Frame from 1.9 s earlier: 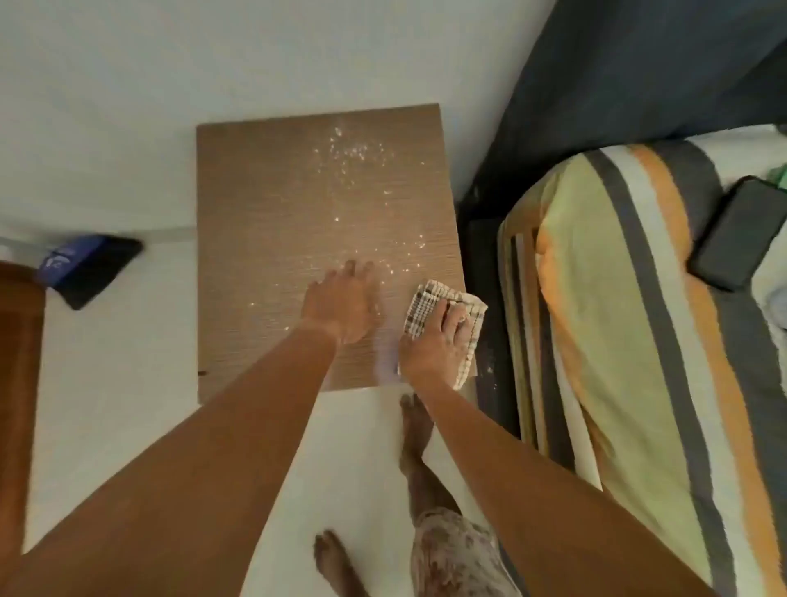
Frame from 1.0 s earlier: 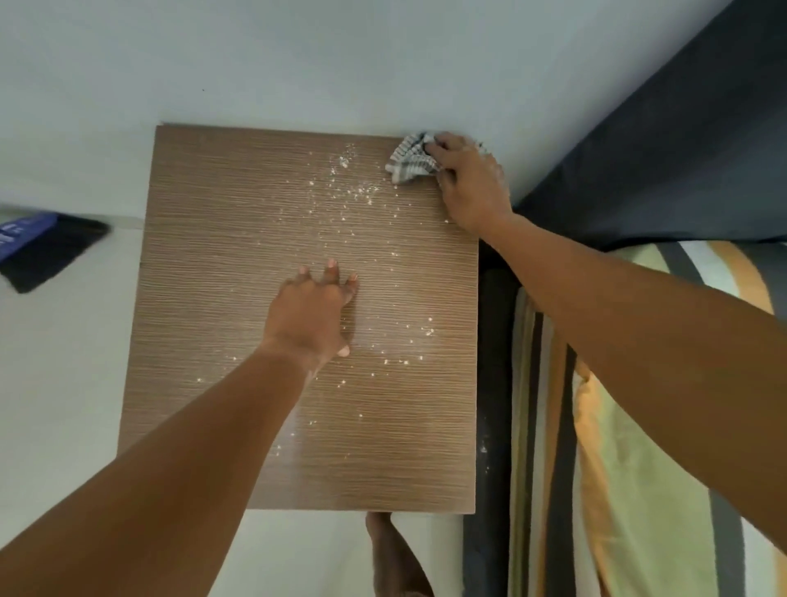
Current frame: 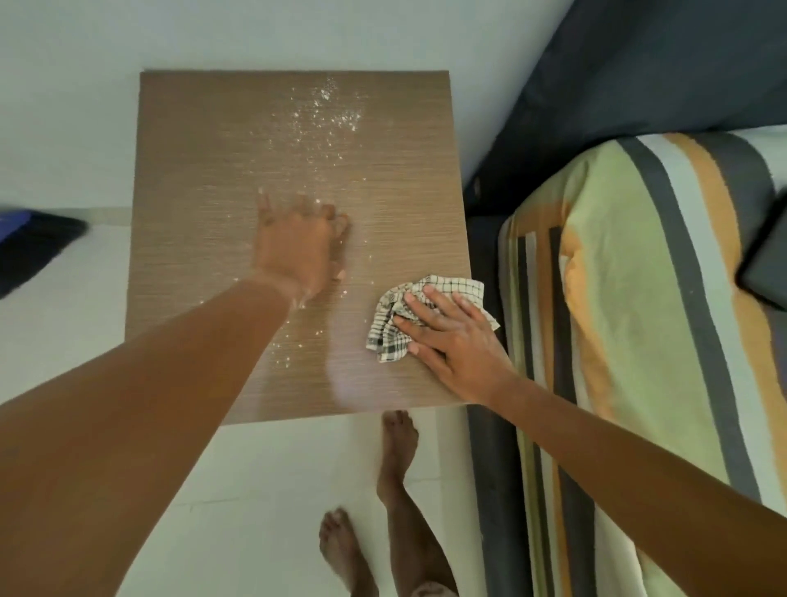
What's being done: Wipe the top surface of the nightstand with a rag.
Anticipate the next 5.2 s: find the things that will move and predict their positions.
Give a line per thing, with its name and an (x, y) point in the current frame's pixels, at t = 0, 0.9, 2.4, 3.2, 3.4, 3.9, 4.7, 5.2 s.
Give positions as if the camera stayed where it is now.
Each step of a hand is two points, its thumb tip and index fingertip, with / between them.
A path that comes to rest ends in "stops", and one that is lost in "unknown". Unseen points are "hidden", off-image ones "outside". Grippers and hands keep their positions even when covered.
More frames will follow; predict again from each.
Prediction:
checkered rag: (421, 310) (409, 469) (333, 86) (357, 329) (360, 376) (341, 421) (357, 82) (268, 79)
left hand: (350, 276)/(350, 219) (340, 382)/(344, 349) (301, 209)/(301, 148) (289, 352)/(293, 302) (284, 381)/(291, 319) (286, 383)/(293, 323) (234, 194)/(224, 170) (246, 204)/(224, 146)
right hand: (414, 342)/(397, 317) (417, 450)/(404, 424) (325, 104)/(314, 83) (348, 354)/(336, 321) (356, 401)/(336, 370) (363, 437)/(354, 408) (371, 83)/(357, 74) (271, 94)/(259, 64)

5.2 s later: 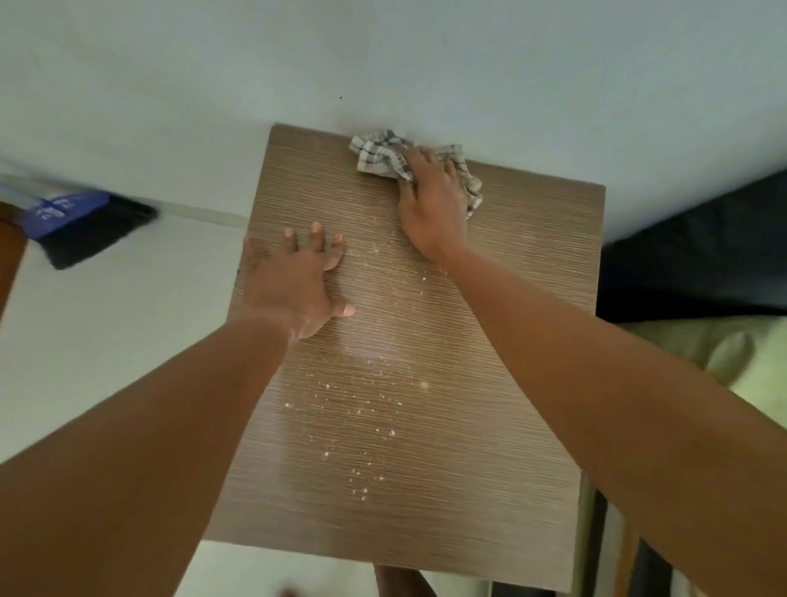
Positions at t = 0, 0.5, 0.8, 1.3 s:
checkered rag: (408, 164) (409, 276) (386, 439) (338, 591)
left hand: (355, 301)/(344, 229) (353, 310)/(339, 230) (315, 454)/(326, 374) (266, 547)/(285, 458)
right hand: (408, 182)/(402, 143) (397, 300)/(383, 266) (374, 466)/(360, 423) outside/(334, 562)

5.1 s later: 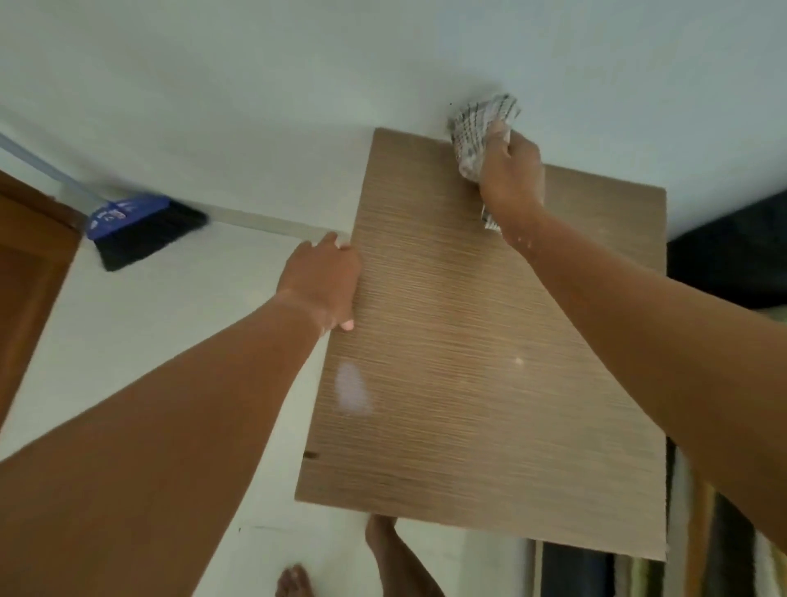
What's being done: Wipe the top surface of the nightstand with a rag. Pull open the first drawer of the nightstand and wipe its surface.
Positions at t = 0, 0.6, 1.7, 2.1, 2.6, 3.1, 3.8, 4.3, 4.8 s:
checkered rag: (480, 143) (391, 168) (345, 491) (432, 531) (638, 596) (504, 522) (475, 534) (547, 560) (595, 569)
wood-grain drawer: hidden hidden (451, 495) (451, 495) (451, 495) (451, 495) (439, 505) (446, 521) (446, 529)
left hand: (351, 326)/(349, 264) (354, 316)/(357, 245) (303, 505)/(298, 482) (324, 523)/(329, 484) (466, 592)/(463, 532) (446, 545)/(450, 513) (423, 531)/(431, 518) (437, 555)/(430, 526) (441, 571)/(430, 534)
right hand: (498, 121)/(475, 141) (366, 174)/(363, 158) (325, 512)/(322, 473) (418, 551)/(409, 521) outside/(646, 588) (483, 534)/(497, 504) (449, 537)/(452, 517) (514, 561)/(528, 531) (557, 551)/(597, 560)

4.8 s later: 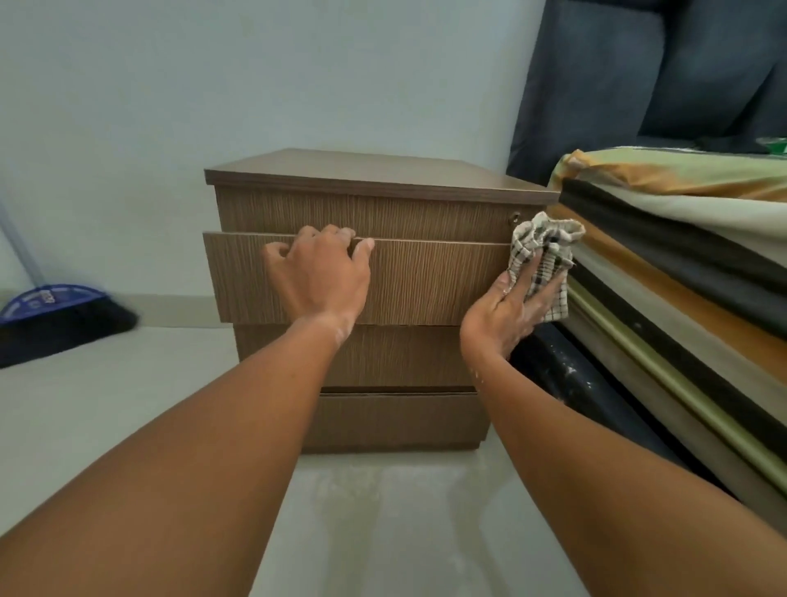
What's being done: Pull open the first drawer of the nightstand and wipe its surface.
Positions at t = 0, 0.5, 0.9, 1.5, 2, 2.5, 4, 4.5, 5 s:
checkered rag: (542, 259) (533, 285) (391, 232) (206, 229) (252, 232) (247, 236) (507, 242) (447, 229) (530, 278)
wood-grain drawer: (381, 282) (368, 282) (371, 283) (370, 282) (356, 274) (346, 269) (358, 270) (373, 271) (378, 269)
left hand: (366, 230)/(352, 233) (350, 229)/(346, 229) (328, 227)/(346, 223) (192, 249)/(206, 237) (223, 236)/(222, 213) (204, 223)/(213, 220) (347, 250)/(329, 226) (359, 263)/(334, 226) (376, 284)/(350, 229)
right hand: (506, 275)/(536, 251) (497, 277)/(518, 276) (377, 252)/(383, 226) (201, 250)/(199, 222) (251, 251)/(261, 225) (241, 228)/(263, 221) (485, 265)/(519, 246) (441, 235)/(451, 230) (531, 286)/(532, 287)

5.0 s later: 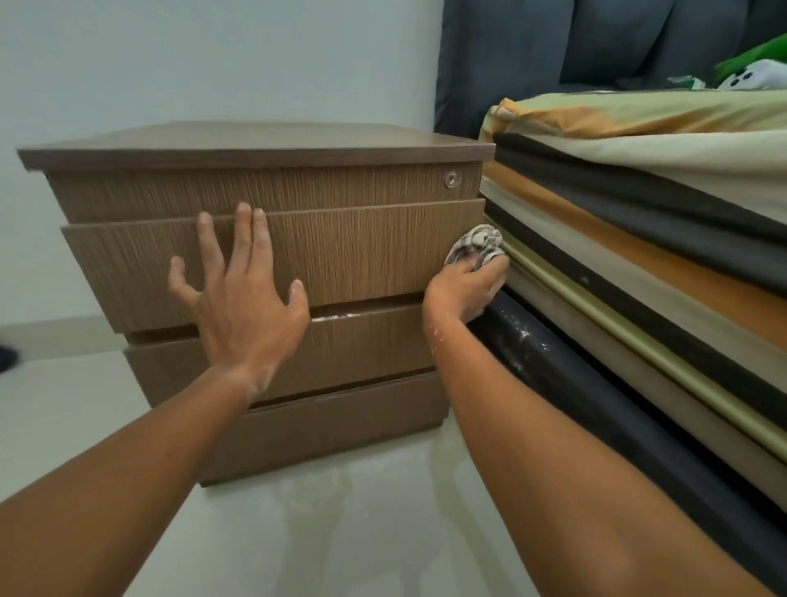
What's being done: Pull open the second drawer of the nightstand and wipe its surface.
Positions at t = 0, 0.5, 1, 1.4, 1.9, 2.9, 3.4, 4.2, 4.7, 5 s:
checkered rag: (476, 247) (437, 270) (323, 305) (333, 341) (453, 310) (375, 360) (465, 325) (407, 379) (371, 339) (329, 333)
wood-grain drawer: (301, 261) (285, 267) stops
wood-grain drawer: (314, 354) (314, 354) (308, 376) (305, 380) (316, 374) (313, 377) (315, 375) (316, 373) (307, 378) (304, 381)
left hand: (301, 279)/(257, 216) (274, 354)/(258, 324) (238, 357)/(255, 352) (246, 347)/(258, 348) (303, 337)/(311, 336) (315, 329)/(312, 331) (317, 329)/(314, 329) (313, 333)/(309, 330) (254, 349)/(258, 338) (195, 356)/(200, 351)
right hand: (477, 257)/(478, 257) (445, 292)/(449, 291) (328, 318)/(329, 318) (328, 345)/(328, 338) (457, 311)/(453, 310) (354, 382)/(363, 371) (453, 306)/(469, 313) (409, 382)/(405, 380) (375, 349)/(374, 330) (311, 346)/(319, 331)

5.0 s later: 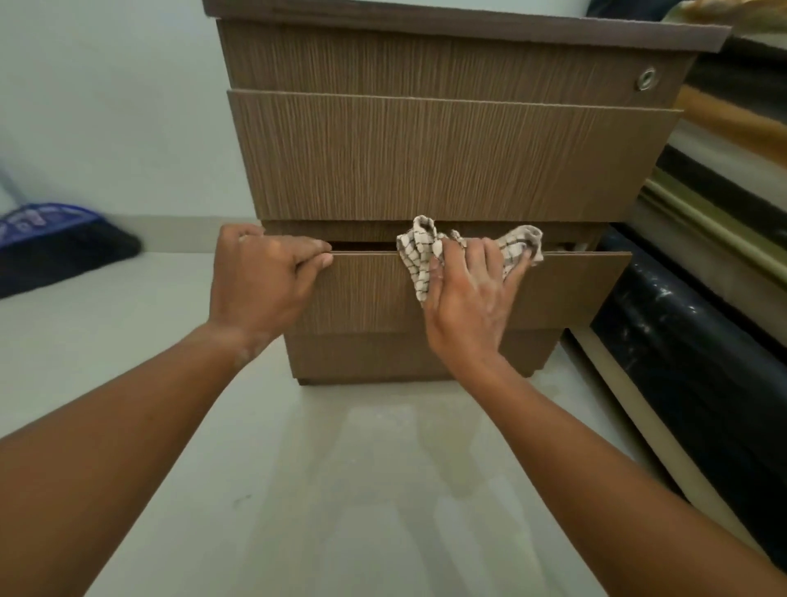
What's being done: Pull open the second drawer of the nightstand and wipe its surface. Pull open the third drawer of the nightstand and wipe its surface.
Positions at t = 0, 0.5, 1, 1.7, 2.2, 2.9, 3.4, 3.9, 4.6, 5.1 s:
checkered rag: (457, 250) (284, 263) (323, 268) (353, 317) (479, 260) (576, 267) (620, 261) (536, 263) (410, 343) (536, 346)
wood-grain drawer: (424, 295) (455, 299) (443, 297) (433, 296) (447, 294) (445, 291) (432, 283) (423, 275) stops
wood-grain drawer: (412, 357) (412, 357) (412, 357) (412, 357) (412, 357) (412, 357) (412, 357) (412, 357) (425, 359) (426, 365)
left hand: (330, 249)/(332, 246) (223, 243)/(271, 254) (193, 233)/(264, 258) (261, 238)/(275, 268) (326, 265)/(272, 244) (430, 311)/(454, 244) (440, 304)/(457, 235) (418, 351)/(434, 323) (385, 335)/(394, 334) (420, 328)/(417, 328)
right hand: (440, 260)/(445, 247) (313, 271)/(285, 238) (340, 275)/(312, 239) (376, 338)/(336, 326) (469, 292)/(451, 260) (578, 279)/(574, 236) (649, 264)/(654, 237) (542, 275)/(544, 247) (430, 362)/(399, 322) (543, 363)/(529, 330)

